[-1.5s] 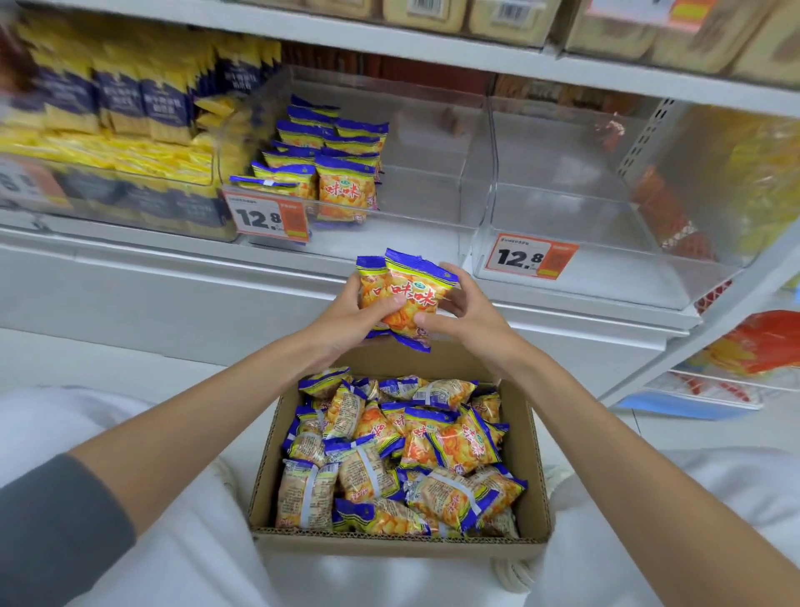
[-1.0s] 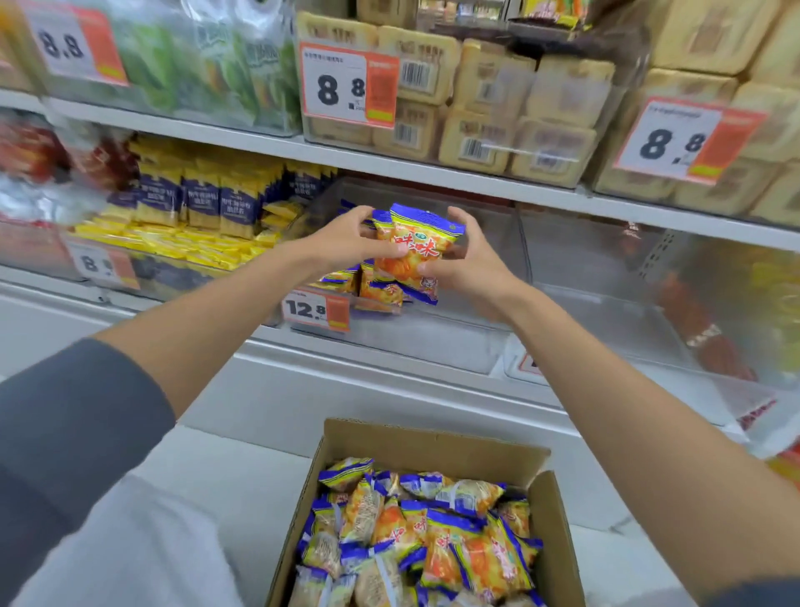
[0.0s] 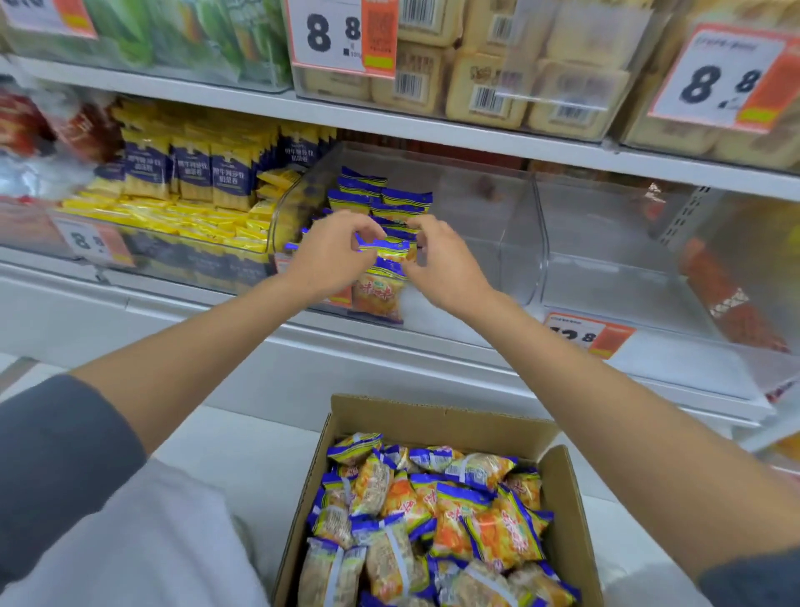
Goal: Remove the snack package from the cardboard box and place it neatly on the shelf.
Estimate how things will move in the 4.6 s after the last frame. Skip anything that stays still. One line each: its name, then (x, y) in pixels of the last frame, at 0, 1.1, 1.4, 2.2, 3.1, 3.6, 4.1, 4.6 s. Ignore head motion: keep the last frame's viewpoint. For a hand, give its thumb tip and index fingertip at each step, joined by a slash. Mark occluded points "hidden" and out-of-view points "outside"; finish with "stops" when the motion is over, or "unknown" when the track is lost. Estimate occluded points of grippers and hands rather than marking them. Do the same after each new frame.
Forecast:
blue-edged yellow snack packet: (502, 528) (471, 472) (432, 463) (444, 425) (432, 405) (456, 383) (475, 198) (455, 200)
blue-edged yellow snack packet: (481, 471) (476, 471) (474, 471) (470, 436) (468, 394) (460, 418) (472, 252) (447, 235)
left hand: (369, 253)/(382, 241) (457, 498)/(452, 444) (426, 494)/(414, 444) (477, 457)/(444, 415) (475, 436)/(442, 397) (461, 445)/(450, 383) (440, 299)/(437, 236) (414, 233)/(407, 204)
right hand: (405, 264)/(409, 227) (471, 480)/(477, 430) (477, 496)/(475, 450) (498, 405)/(487, 416) (474, 415)/(482, 419) (462, 431)/(471, 364) (463, 263)/(497, 216) (432, 241)/(451, 223)

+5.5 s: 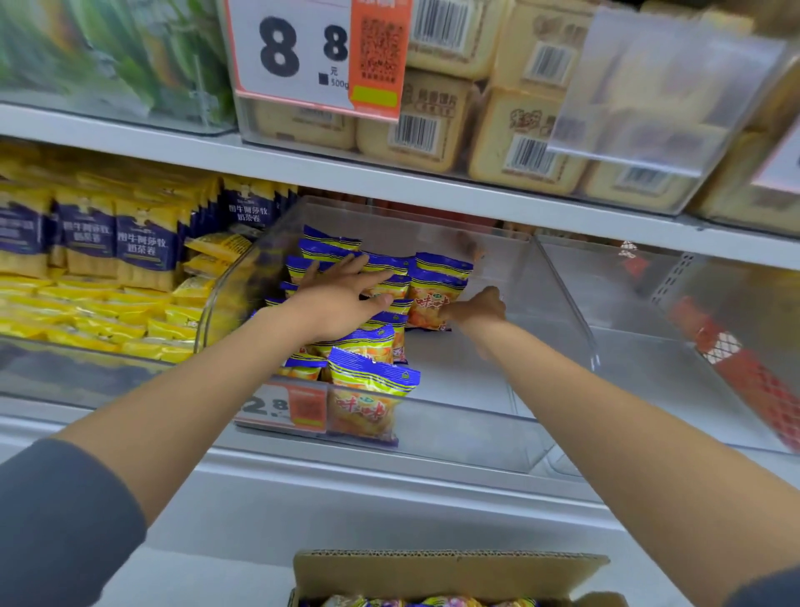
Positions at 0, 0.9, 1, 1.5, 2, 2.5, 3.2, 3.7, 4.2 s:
left hand: (389, 293)/(392, 269) (379, 319)/(368, 273) (368, 339)/(363, 283) (379, 311)/(373, 273) (419, 318)/(409, 304) outside outside outside outside
right hand: (433, 311)/(478, 296) (381, 375)/(375, 370) (378, 380)/(368, 367) (422, 323)/(427, 269) (466, 340)/(454, 309) outside outside outside outside

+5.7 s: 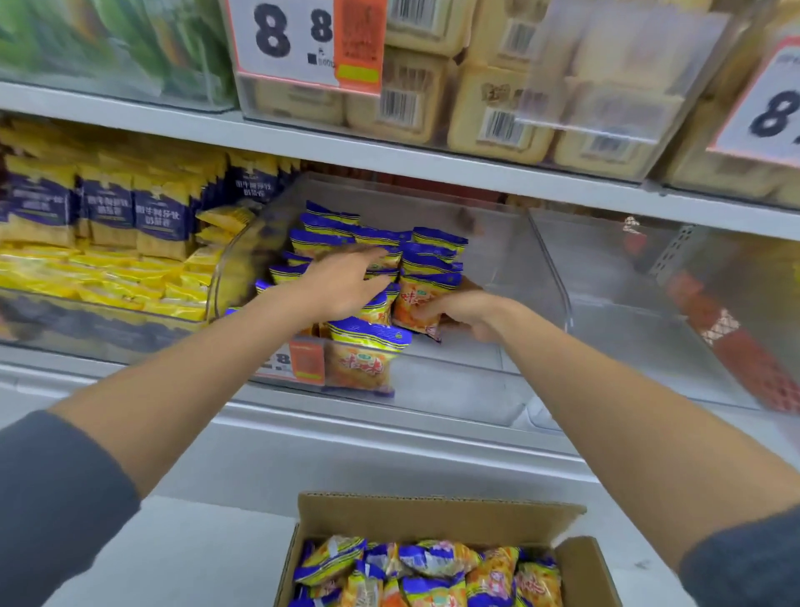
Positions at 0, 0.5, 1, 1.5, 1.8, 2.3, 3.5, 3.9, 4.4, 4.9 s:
blue-edged yellow snack packet: (421, 305) (418, 304) (419, 304) (423, 306) (466, 343) stops
blue-edged yellow snack packet: hidden hidden hidden hidden outside outside outside (429, 578) (413, 553) (461, 546)
blue-edged yellow snack packet: outside outside outside outside outside outside outside outside outside (515, 528)
left hand: (388, 275)/(385, 246) (414, 295)/(411, 246) (414, 291)/(412, 245) (420, 290)/(410, 243) (436, 382)/(432, 386) (370, 582)/(368, 583) outside/(460, 543) outside/(433, 585) (443, 595)/(424, 563) (483, 599)/(464, 526)
right hand: (409, 318)/(411, 294) (433, 305)/(428, 289) (414, 294)/(423, 232) (422, 316)/(418, 239) (475, 378)/(466, 369) outside/(425, 577) (476, 565)/(469, 545) outside outside/(491, 535) (488, 574)/(471, 466)

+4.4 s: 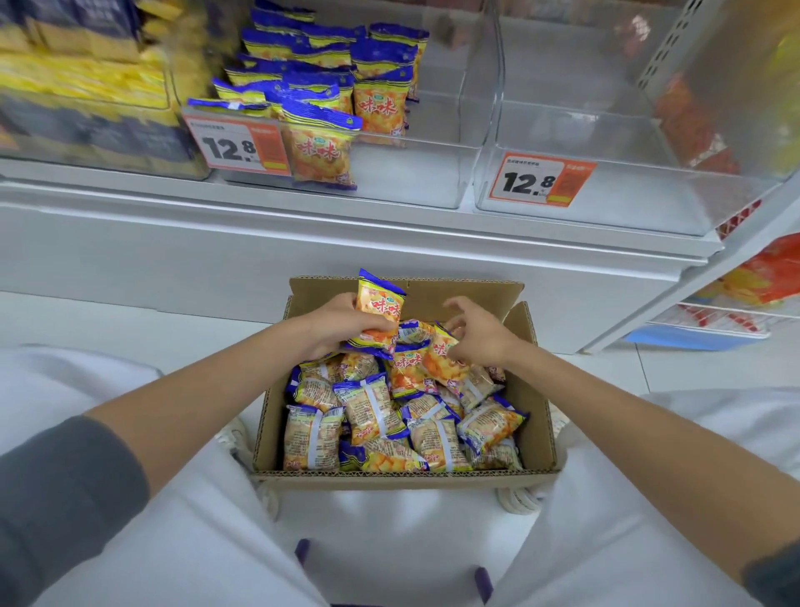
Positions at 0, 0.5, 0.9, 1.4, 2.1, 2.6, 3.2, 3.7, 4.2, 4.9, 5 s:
blue-edged yellow snack packet: (378, 309) (406, 289) (405, 131) (392, 137) (378, 149) (380, 141) stops
blue-edged yellow snack packet: (442, 354) (440, 264) (436, 79) (389, 90) (376, 95) stops
blue-edged yellow snack packet: hidden hidden (406, 331) (406, 331) (406, 331) (406, 331) (410, 314) (373, 317) (371, 320) (377, 268) (375, 260)
blue-edged yellow snack packet: (409, 369) (409, 369) (409, 369) (409, 369) (409, 369) (409, 369) (409, 369) (415, 370) (416, 369) (400, 300) (393, 296)
left hand: (397, 329)/(387, 318) (417, 314)/(411, 281) (417, 158)/(378, 81) (382, 121)/(374, 81) (377, 110)/(372, 71) (358, 318)/(355, 315) (380, 329)/(375, 299) (382, 330)/(375, 307) (369, 334)/(359, 305) (405, 311)/(386, 262) (399, 307)/(385, 248)
right hand: (448, 360)/(444, 305) (421, 298)/(412, 230) (423, 149)/(406, 89) (394, 145)/(390, 101) (394, 126)/(400, 74) (414, 325)/(412, 315) (417, 296)/(427, 306) (423, 346)/(422, 327) (426, 365)/(418, 344) (394, 293)/(384, 252) (391, 296)/(376, 236)

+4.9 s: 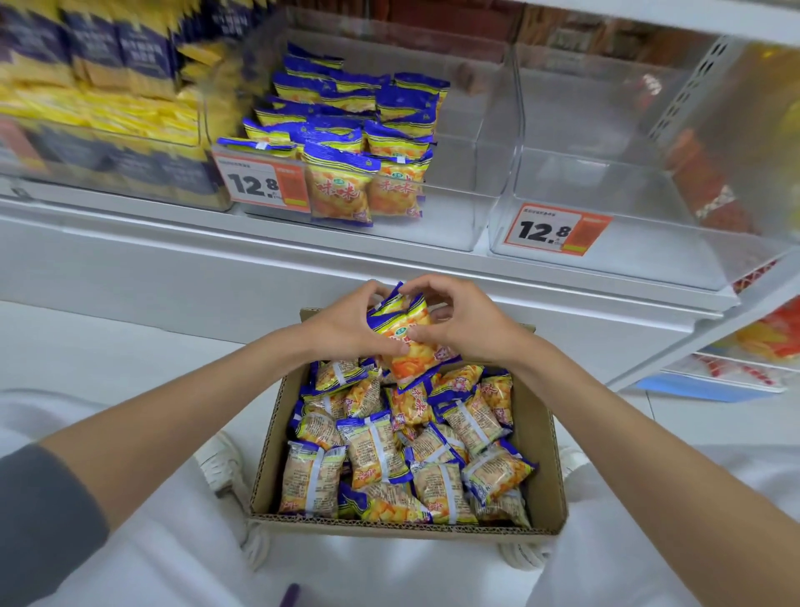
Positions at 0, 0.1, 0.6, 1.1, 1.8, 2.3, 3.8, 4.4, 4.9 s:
blue-edged yellow snack packet: (390, 307) (388, 299) (372, 116) (398, 174) (391, 201) stops
blue-edged yellow snack packet: (411, 340) (405, 337) (476, 114) (481, 109) (463, 146) (464, 105) (457, 121) stops
blue-edged yellow snack packet: (372, 448) (372, 448) (372, 448) (372, 448) (372, 448) (372, 448) (372, 448) (372, 448) (392, 382)
left hand: (417, 354)/(398, 300) (410, 348)/(399, 287) (359, 129)/(376, 81) (394, 162)/(416, 147) (401, 177)/(407, 175) (435, 108)/(418, 76) (409, 132)/(402, 133) (356, 370)/(356, 371) (358, 401)/(394, 364)
right hand: (406, 334)/(398, 292) (403, 337)/(391, 276) (485, 138)/(491, 83) (492, 125)/(500, 84) (475, 146)/(470, 127) (478, 102)/(468, 72) (449, 126)/(451, 128) (411, 406)/(412, 400) (398, 368)/(405, 369)

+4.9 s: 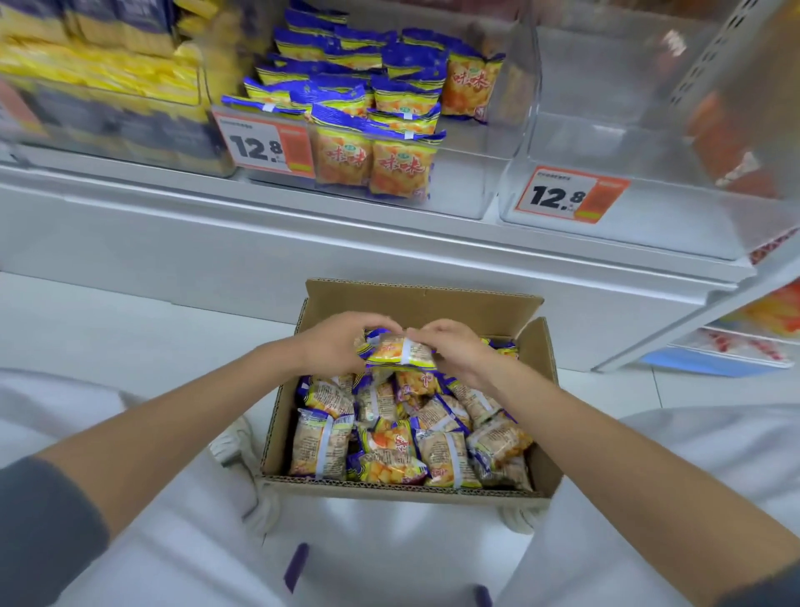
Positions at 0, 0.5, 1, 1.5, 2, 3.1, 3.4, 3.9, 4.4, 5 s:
blue-edged yellow snack packet: (399, 352) (416, 319) (365, 329) (382, 298) (401, 252) (467, 48) (460, 68) (457, 62) (457, 63) (468, 59)
blue-edged yellow snack packet: hidden (404, 377) (389, 382) (458, 323) (425, 273) (470, 87) (465, 102) (463, 107) (463, 98) (458, 93)
left hand: (365, 370)/(401, 334) (414, 313)/(411, 313) (366, 336)/(360, 322) (381, 302)/(374, 284) (425, 295)/(405, 243) (426, 73)/(410, 49) (424, 73)/(412, 48) (422, 70)/(412, 48) (424, 70)/(413, 51) (428, 66)/(419, 45)
right hand: (405, 338)/(412, 340) (426, 317)/(423, 313) (394, 379)/(414, 361) (469, 328)/(480, 307) (430, 281)/(431, 209) (477, 107)/(470, 67) (470, 122)/(456, 88) (471, 127)/(462, 46) (457, 121)/(469, 75) (474, 94)/(473, 71)

